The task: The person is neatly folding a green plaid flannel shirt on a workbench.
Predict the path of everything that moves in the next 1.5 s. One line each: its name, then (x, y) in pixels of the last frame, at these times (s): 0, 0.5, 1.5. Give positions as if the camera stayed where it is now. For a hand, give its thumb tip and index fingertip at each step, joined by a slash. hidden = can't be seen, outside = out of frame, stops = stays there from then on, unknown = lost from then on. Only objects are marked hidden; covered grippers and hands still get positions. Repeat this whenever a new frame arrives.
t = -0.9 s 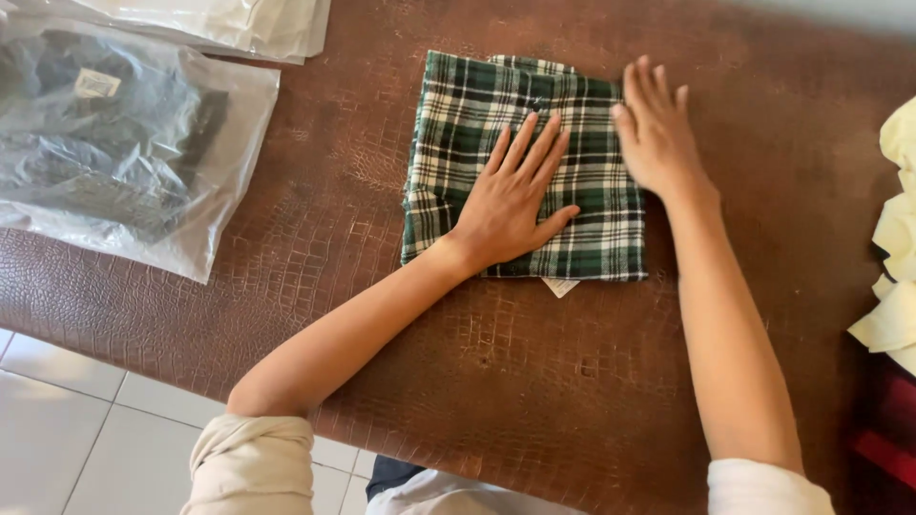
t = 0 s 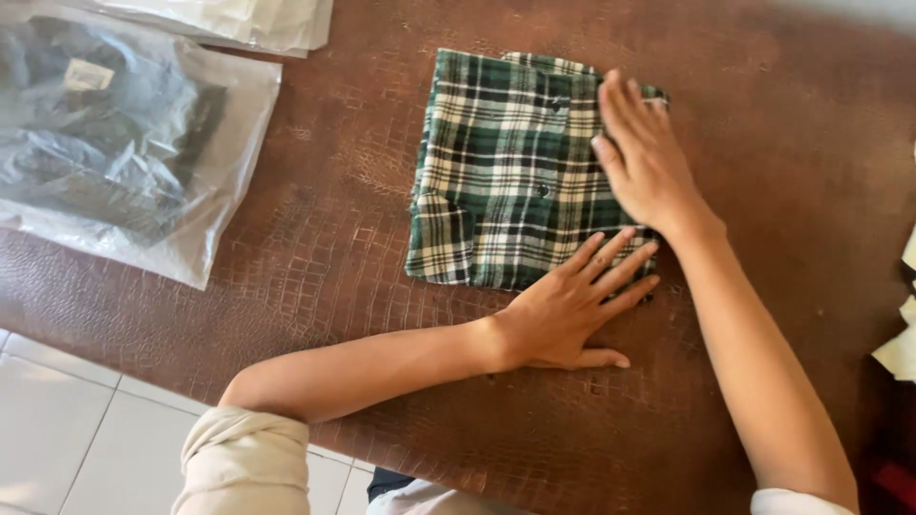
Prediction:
left hand: (631, 365)/(660, 275) (629, 316)/(634, 273) (518, 242)/(506, 195)
right hand: (596, 134)/(609, 79) (576, 138)/(569, 74) (505, 149)/(469, 106)

